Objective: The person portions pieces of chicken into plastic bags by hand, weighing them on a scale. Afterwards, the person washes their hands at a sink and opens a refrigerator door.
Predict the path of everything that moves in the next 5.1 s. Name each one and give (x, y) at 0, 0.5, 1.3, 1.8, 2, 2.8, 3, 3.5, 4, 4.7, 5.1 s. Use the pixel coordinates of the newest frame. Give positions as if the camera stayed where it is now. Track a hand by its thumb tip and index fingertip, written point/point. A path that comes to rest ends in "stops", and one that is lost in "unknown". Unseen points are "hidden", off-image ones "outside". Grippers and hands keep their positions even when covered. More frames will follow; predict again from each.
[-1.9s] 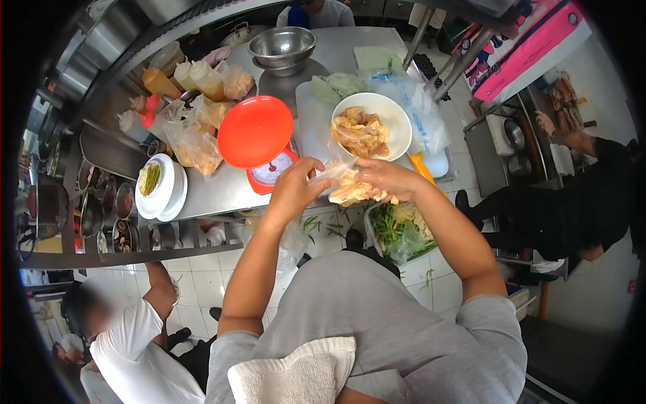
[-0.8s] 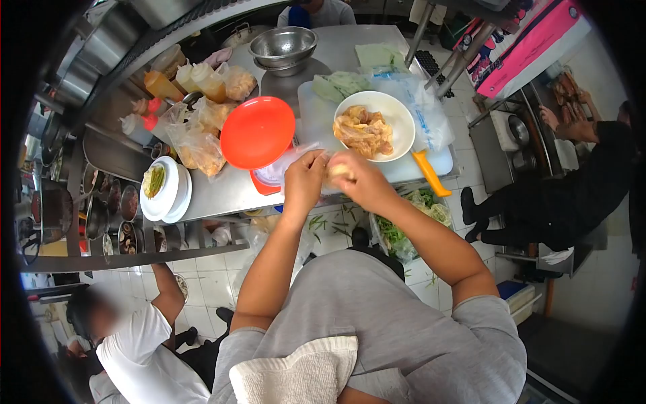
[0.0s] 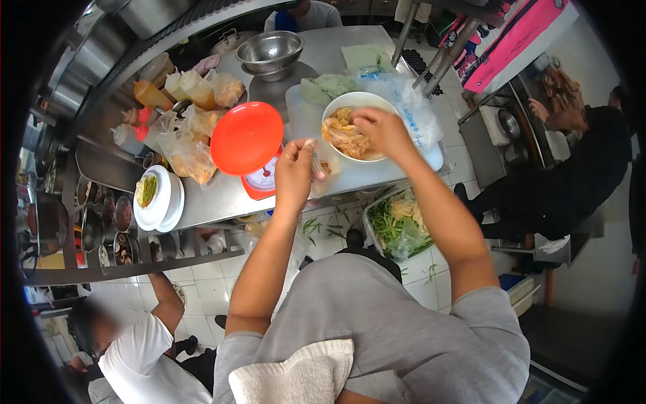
clear plastic bag: (320, 168) (327, 172) (317, 161) (309, 165) (308, 165) (311, 168) (310, 169) stops
raw chicken piece: hidden (346, 122) (315, 140) hidden hidden hidden hidden hidden hidden hidden hidden
raw chicken piece: hidden hidden hidden hidden hidden (363, 129) (374, 113) (379, 107) (376, 114) (371, 110) (340, 135)
left hand: (313, 141)/(318, 142) (310, 151)/(314, 153) (296, 126)/(303, 128) (294, 136)/(301, 138) (290, 136)/(297, 138) (296, 138)/(301, 140) (291, 142)/(296, 144) (290, 144)/(295, 146) (286, 145)/(292, 147) (281, 145)/(287, 146) (286, 142)/(293, 142)
right hand: (356, 120)/(352, 117) (345, 122)/(349, 114) (320, 143)/(315, 134) (352, 125)/(360, 115) (347, 123)/(353, 112) (370, 129)/(358, 116) (377, 106)/(370, 99) (383, 90)/(371, 81) (366, 96)/(363, 92) (375, 109)/(366, 99) (343, 133)/(331, 119)

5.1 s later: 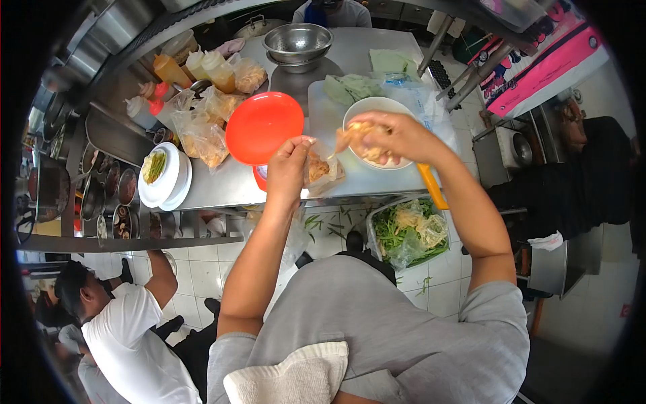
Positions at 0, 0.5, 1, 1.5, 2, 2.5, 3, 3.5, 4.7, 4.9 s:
clear plastic bag: (323, 169) (314, 158) (332, 162) (266, 89) (249, 107) (241, 108) (246, 105) (185, 85) (227, 99) (232, 93)
raw chicken piece: (363, 140) (315, 161) hidden hidden hidden hidden hidden hidden hidden hidden
left hand: (307, 139)/(313, 140) (307, 132)/(314, 136) (323, 124)/(328, 129) (232, 24)/(241, 30) (216, 63)/(213, 63) (216, 114)/(200, 95) (242, 104)/(234, 98) (150, 78)/(160, 69) (215, 93)/(212, 89) (204, 81)/(205, 80)
right hand: (366, 139)/(356, 123) (318, 183)/(307, 168) (351, 180)/(340, 168) (285, 78)/(294, 68) (257, 95)/(268, 85) (254, 97)/(258, 89) (270, 87)/(267, 60) (416, 135)/(408, 128) (454, 151)/(447, 146) (480, 134)/(476, 131)

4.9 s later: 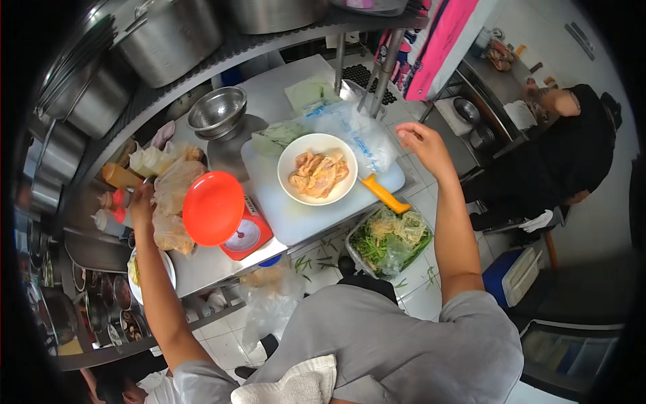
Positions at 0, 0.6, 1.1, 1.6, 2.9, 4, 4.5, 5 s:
clear plastic bag: hidden hidden (388, 153) (378, 147) (283, 109) (274, 230) (270, 251) (273, 277)
left hand: (148, 183)/(149, 182) (252, 213)/(253, 205) (382, 153)/(377, 144) (371, 140)/(364, 141) (242, 101)/(248, 104) (238, 251)/(240, 250) (234, 263)/(235, 262) (225, 282)/(243, 261)
right hand: (401, 132)/(398, 130) (396, 152)/(403, 153) (395, 141)/(395, 144) (383, 163)/(383, 163) (385, 132)/(386, 127) (306, 194)/(303, 196) (295, 223)/(296, 225) (249, 290)/(245, 281)

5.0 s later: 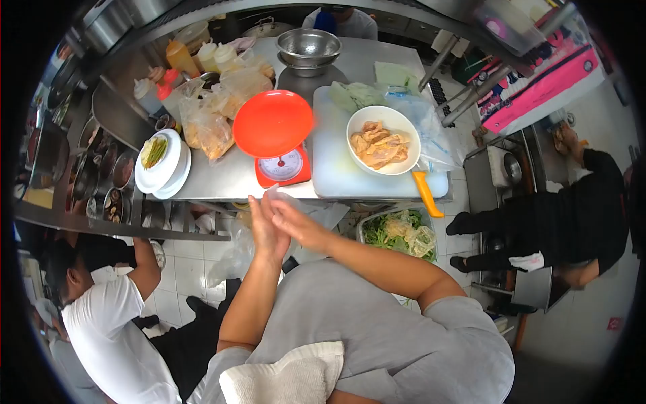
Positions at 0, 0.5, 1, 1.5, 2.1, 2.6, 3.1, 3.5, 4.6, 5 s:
clear plastic bag: (303, 214) (280, 207) (292, 212) (294, 219) (293, 221) (291, 225) (308, 217) (312, 204) (360, 178) (368, 177)
large raw chicken piece: (385, 153) (385, 153) (385, 153) (385, 153) (385, 153) (385, 153) (385, 153) (379, 155) (393, 132) (404, 141)
left hand: (252, 197)/(276, 187) (243, 200)/(268, 185) (278, 192)/(262, 180) (272, 209)/(280, 203) (274, 204)/(276, 202) (274, 205)/(280, 204) (286, 203)/(292, 200) (307, 199)/(306, 200) (400, 150)/(395, 130) (404, 148)/(404, 131)

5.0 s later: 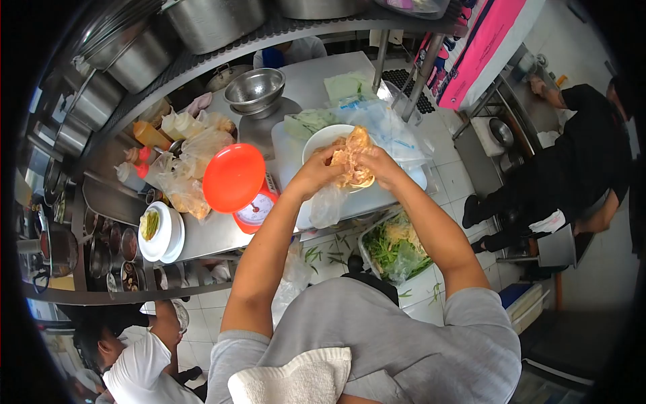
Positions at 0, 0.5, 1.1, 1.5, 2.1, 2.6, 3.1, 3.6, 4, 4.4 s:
clear plastic bag: (326, 204) (337, 196) (268, 215) (298, 212) (279, 190) (301, 183) (309, 190) (317, 202) (315, 200) (311, 207)
large raw chicken piece: (353, 157) (374, 144) (372, 178) (337, 236) (324, 228) (327, 218) (315, 191) (318, 204) (317, 202) (312, 209)
raw chicken piece: hidden hidden hidden hidden hidden hidden (334, 157) (333, 162) (335, 168) (327, 178)
left hand: (351, 165)/(351, 146) (337, 153)/(326, 146) (293, 207)/(292, 208) (296, 195)/(297, 192) (302, 205)/(304, 191) (296, 209)/(294, 196) (318, 213)/(309, 209) (303, 194)/(305, 193) (294, 182)/(300, 179) (297, 176)/(304, 179)
right hand: (354, 154)/(347, 148) (371, 137)/(367, 133) (378, 164)/(365, 158) (330, 225)/(325, 219) (318, 220)/(316, 185) (325, 200)/(323, 197) (328, 186)/(325, 171) (342, 154)/(335, 148) (340, 159)/(331, 146) (325, 174)/(322, 176)

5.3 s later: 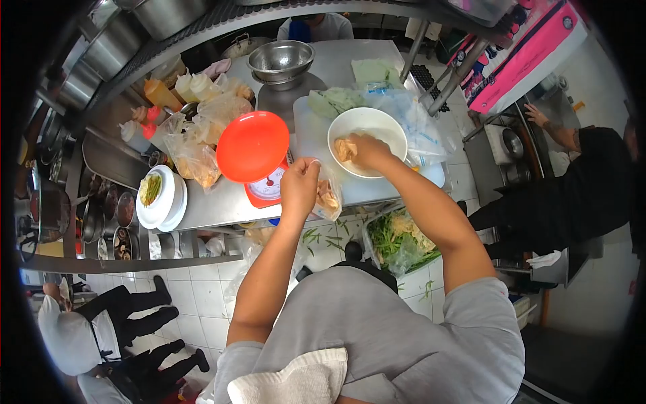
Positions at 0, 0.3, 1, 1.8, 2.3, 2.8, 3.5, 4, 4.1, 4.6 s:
clear plastic bag: (325, 195) (323, 195) (322, 189) (326, 168) (247, 112) (232, 127) (249, 165) (257, 175) (263, 177) (206, 107)
left hand: (315, 160)/(315, 161) (311, 163)/(314, 166) (312, 156)/(316, 159) (311, 137)/(311, 137) (212, 64)/(214, 66) (203, 95)/(200, 98) (226, 160)/(223, 152) (249, 200)/(211, 163) (256, 187)/(223, 151) (173, 77)/(191, 72)
right hand: (356, 154)/(352, 136) (370, 145)/(367, 128) (366, 149)/(361, 135) (353, 181)/(349, 173) (283, 68)/(280, 60) (249, 92)/(247, 88) (275, 132)/(272, 128) (314, 156)/(293, 119) (325, 164)/(308, 134) (299, 151)/(293, 130)

